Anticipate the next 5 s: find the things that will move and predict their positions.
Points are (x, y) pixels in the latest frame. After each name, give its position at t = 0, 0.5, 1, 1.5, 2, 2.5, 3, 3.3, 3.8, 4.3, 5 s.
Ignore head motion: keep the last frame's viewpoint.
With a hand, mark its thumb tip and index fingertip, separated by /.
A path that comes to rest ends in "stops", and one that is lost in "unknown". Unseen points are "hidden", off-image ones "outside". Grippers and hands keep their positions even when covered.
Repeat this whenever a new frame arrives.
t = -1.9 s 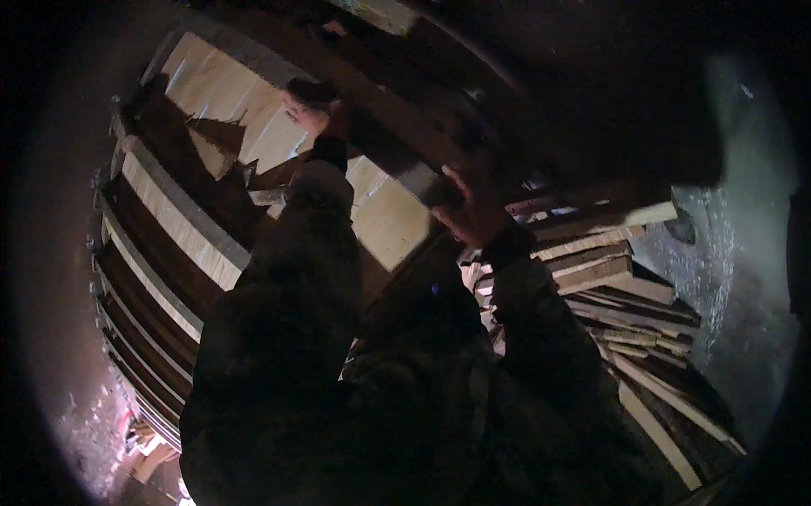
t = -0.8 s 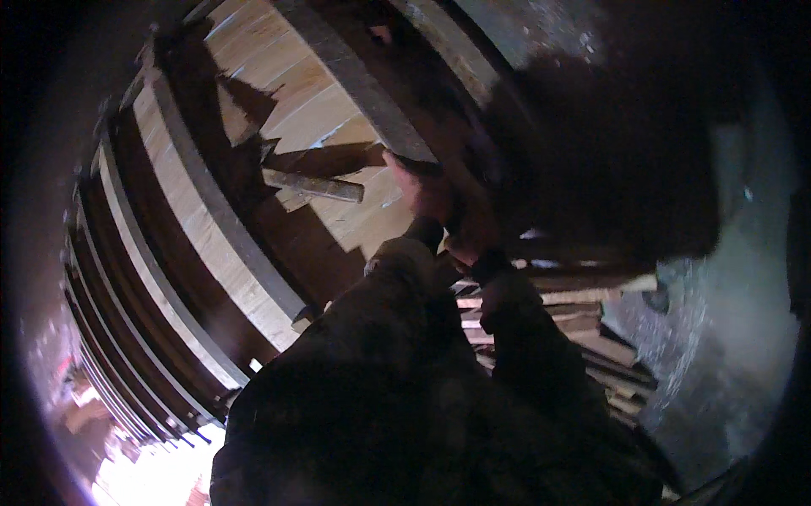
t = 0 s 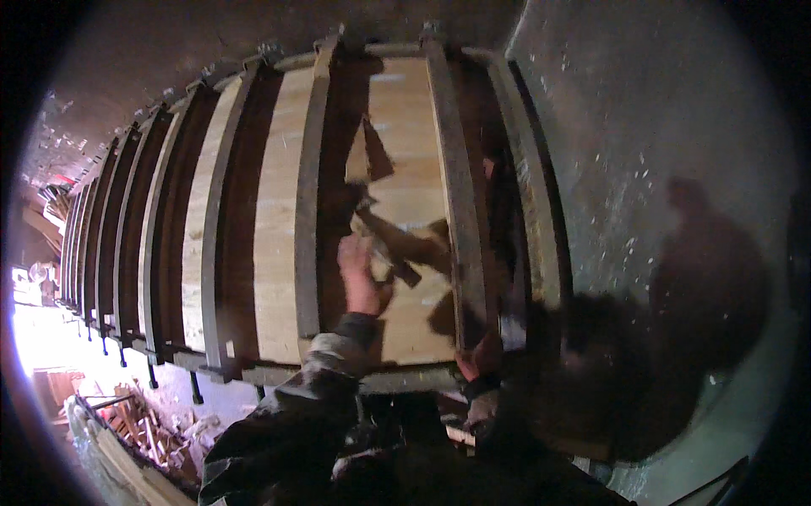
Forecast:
hatchet with wooden handle: (379, 243) (379, 243) (379, 243) (379, 243) (379, 243) (379, 243) (379, 243) (362, 275) (560, 421) (535, 478) (564, 415)
broad wooden wedge: (364, 153) (364, 153) (356, 145) (428, 69) (428, 55) (433, 56) hidden hidden hidden hidden hidden
long rough wooden wedge: hidden hidden hidden hidden hidden hidden hidden hidden hidden (420, 398) (476, 396)
left hand: (393, 276)/(368, 238) (332, 230)/(301, 202) (321, 232)/(294, 207) (308, 251)/(282, 230) (308, 254)/(281, 231) (305, 265)/(275, 244) (290, 269)/(255, 236) (289, 270)/(255, 232) (320, 297)/(322, 276) (454, 371)/(428, 302) (479, 365)/(452, 330)
right hand: (458, 348)/(492, 321) (403, 222)/(424, 203) (354, 163)/(367, 137) (426, 89)/(436, 83) (422, 76)/(434, 70) (435, 75)/(442, 65) (363, 271)/(377, 253) (366, 307)/(369, 277) (498, 468)/(524, 455) (492, 499)/(504, 493) (530, 452)/(541, 441)

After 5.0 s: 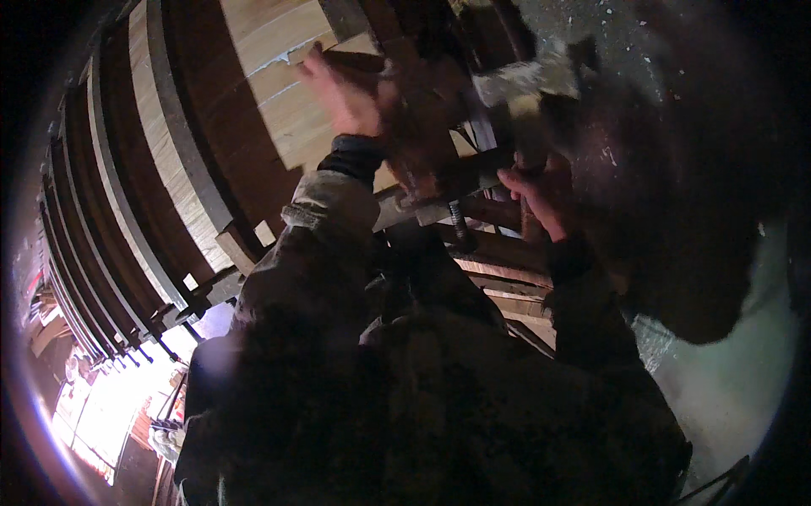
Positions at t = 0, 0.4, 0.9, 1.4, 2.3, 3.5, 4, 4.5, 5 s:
hatchet with wooden handle: (527, 129) (556, 36) (486, 194) (607, 50) outside (506, 13) (503, 123) (215, 377) (237, 368)
long rough wooden wedge: (395, 108) (401, 101) (395, 100) (398, 100) (407, 90) (328, 85) (178, 170) (183, 263) (183, 263)
left hand: (380, 71)/(332, 45) (411, 64)/(341, 45) (409, 73)/(350, 52) (422, 71)/(352, 45) (412, 64)/(352, 46) (283, 76)/(214, 95) (138, 201)/(125, 222) (203, 362)/(184, 357) (271, 360)/(266, 351)
right hand: (503, 176)/(513, 164) (517, 42)/(528, 26) (480, 231)/(490, 221) (536, 48)/(543, 18) outside (508, 75)/(490, 45) (508, 179)/(510, 155) (255, 405)/(247, 396) (263, 401)/(252, 386)

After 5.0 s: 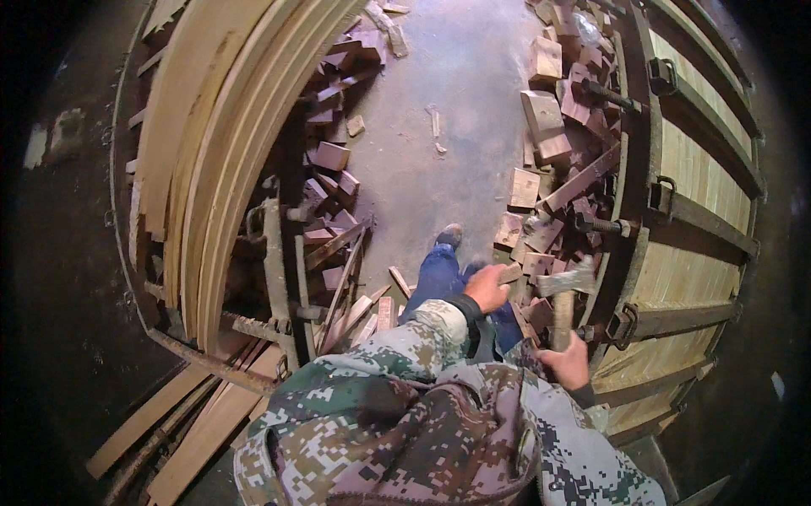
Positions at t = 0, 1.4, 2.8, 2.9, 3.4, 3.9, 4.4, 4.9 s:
hatchet with wooden handle: (563, 311) (418, 146) (513, 310) (512, 321) (451, 393) (443, 389) (496, 414) (513, 415)
narrow wooden wedge: hidden (529, 151) (536, 327) (534, 345) (537, 316) (564, 337) (594, 402) (573, 411)
left hand: (503, 286)/(502, 266) (428, 157)/(425, 160) (513, 320)/(500, 312) (519, 328)/(501, 319) (504, 297)/(507, 295) (544, 309)/(543, 307) (584, 384)/(588, 376) (564, 392)/(570, 384)
right hand: (541, 354)/(551, 335) (525, 179)/(527, 176) (508, 306)/(506, 304) (508, 320)/(507, 316) (457, 389)/(455, 382) (444, 389)/(442, 382) (492, 409)/(489, 409) (509, 411)/(504, 414)

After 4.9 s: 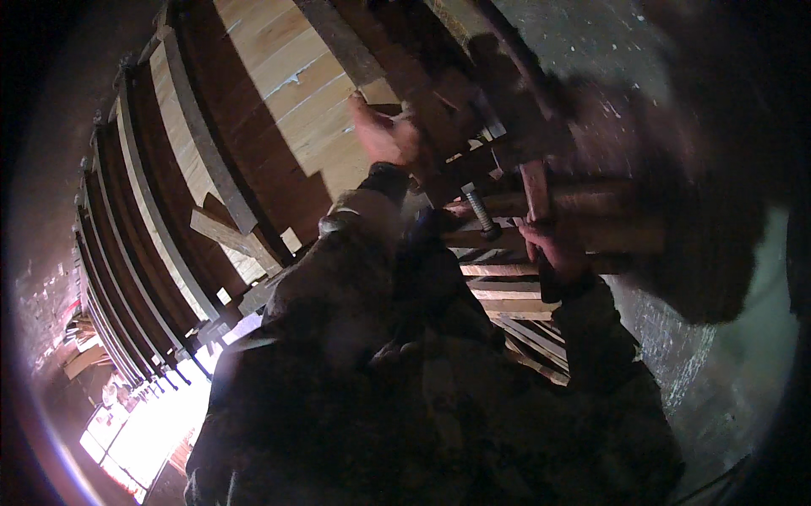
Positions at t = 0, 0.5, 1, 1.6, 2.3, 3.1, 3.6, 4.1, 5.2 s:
hatchet with wooden handle: (536, 190) (548, 28) outside outside outside hidden outside outside outside
narrow wooden wedge: (403, 130) (371, 110) (372, 98) (335, 117) stops
left hand: (405, 94)/(381, 80) (419, 101)/(383, 84) (426, 123)/(368, 94) (225, 144)/(194, 144) (228, 138)/(203, 140) (234, 136)/(202, 140) (241, 143)/(202, 138) (215, 123)/(192, 122) (230, 137)/(192, 145)
right hand: (517, 233)/(527, 238) outside outside outside outside outside (460, 20)/outside outside outside

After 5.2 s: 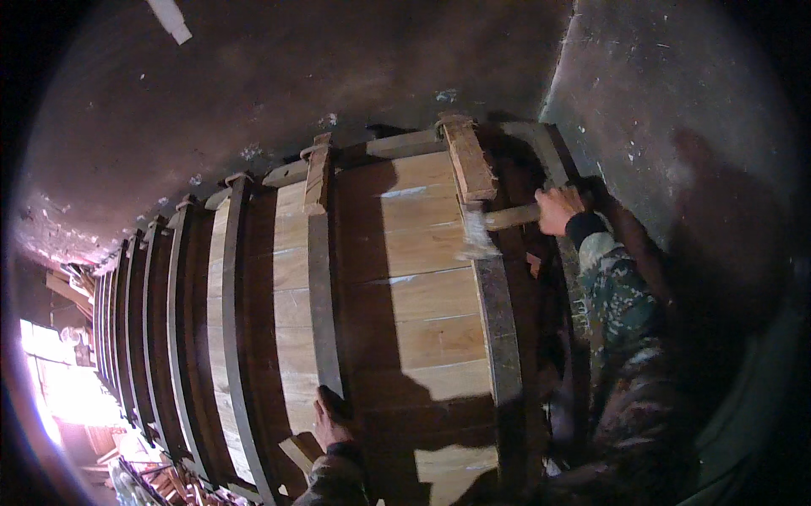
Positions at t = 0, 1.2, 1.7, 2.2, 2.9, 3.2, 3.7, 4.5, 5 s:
hatchet with wooden handle: (502, 220) (530, 212) (434, 271) (478, 230) (416, 379) (528, 210) (604, 386) (553, 478) (557, 466)
left hand: (357, 411)/(317, 389) (359, 410)/(319, 386) (355, 412)/(320, 383) (352, 409)/(319, 387) (359, 413)/(316, 387) (360, 413)/(321, 385) (358, 403)/(325, 374) outside/(324, 487) outside
right hand: (528, 221)/(529, 208) (503, 234)/(511, 245) (488, 279)/(496, 272) (522, 231)/(518, 218) (459, 302)/(447, 292) (574, 234)/(577, 217) (592, 412)/(603, 388) (576, 482)/(570, 465) (573, 477)/(569, 459)

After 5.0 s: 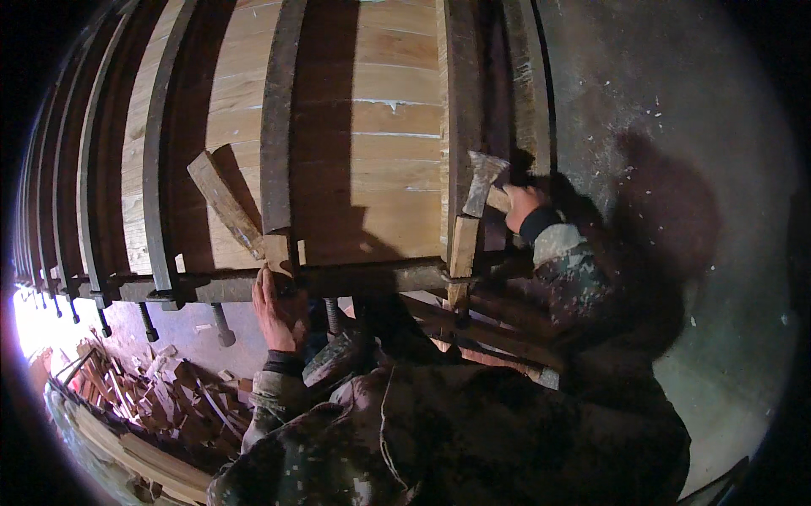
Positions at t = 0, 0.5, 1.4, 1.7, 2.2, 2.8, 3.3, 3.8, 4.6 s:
hatchet with wooden handle: (494, 195) (519, 160) (383, 243) (383, 350) (309, 297) (292, 315) (261, 361) (298, 372) (267, 375)
long rough wooden wedge: (226, 205) (226, 205) (230, 180) (228, 187) (149, 235) (159, 252) (158, 254) hidden hidden
left hand: (298, 296)/(266, 266) (303, 297)/(282, 263) (246, 197)/(207, 180) (241, 189)/(205, 165) (153, 230)/(120, 217) (163, 254)/(140, 242) (264, 364)/(270, 346) (289, 365)/(292, 365) (265, 368)/(268, 369)
right hand: (513, 210)/(505, 189) (505, 186)/(510, 167) (373, 277)/(374, 252) (362, 352)/(369, 335) (305, 318)/(308, 290) (294, 339)/(294, 315) (280, 380)/(266, 360) (326, 307)/(324, 294) (306, 275)/(306, 272)

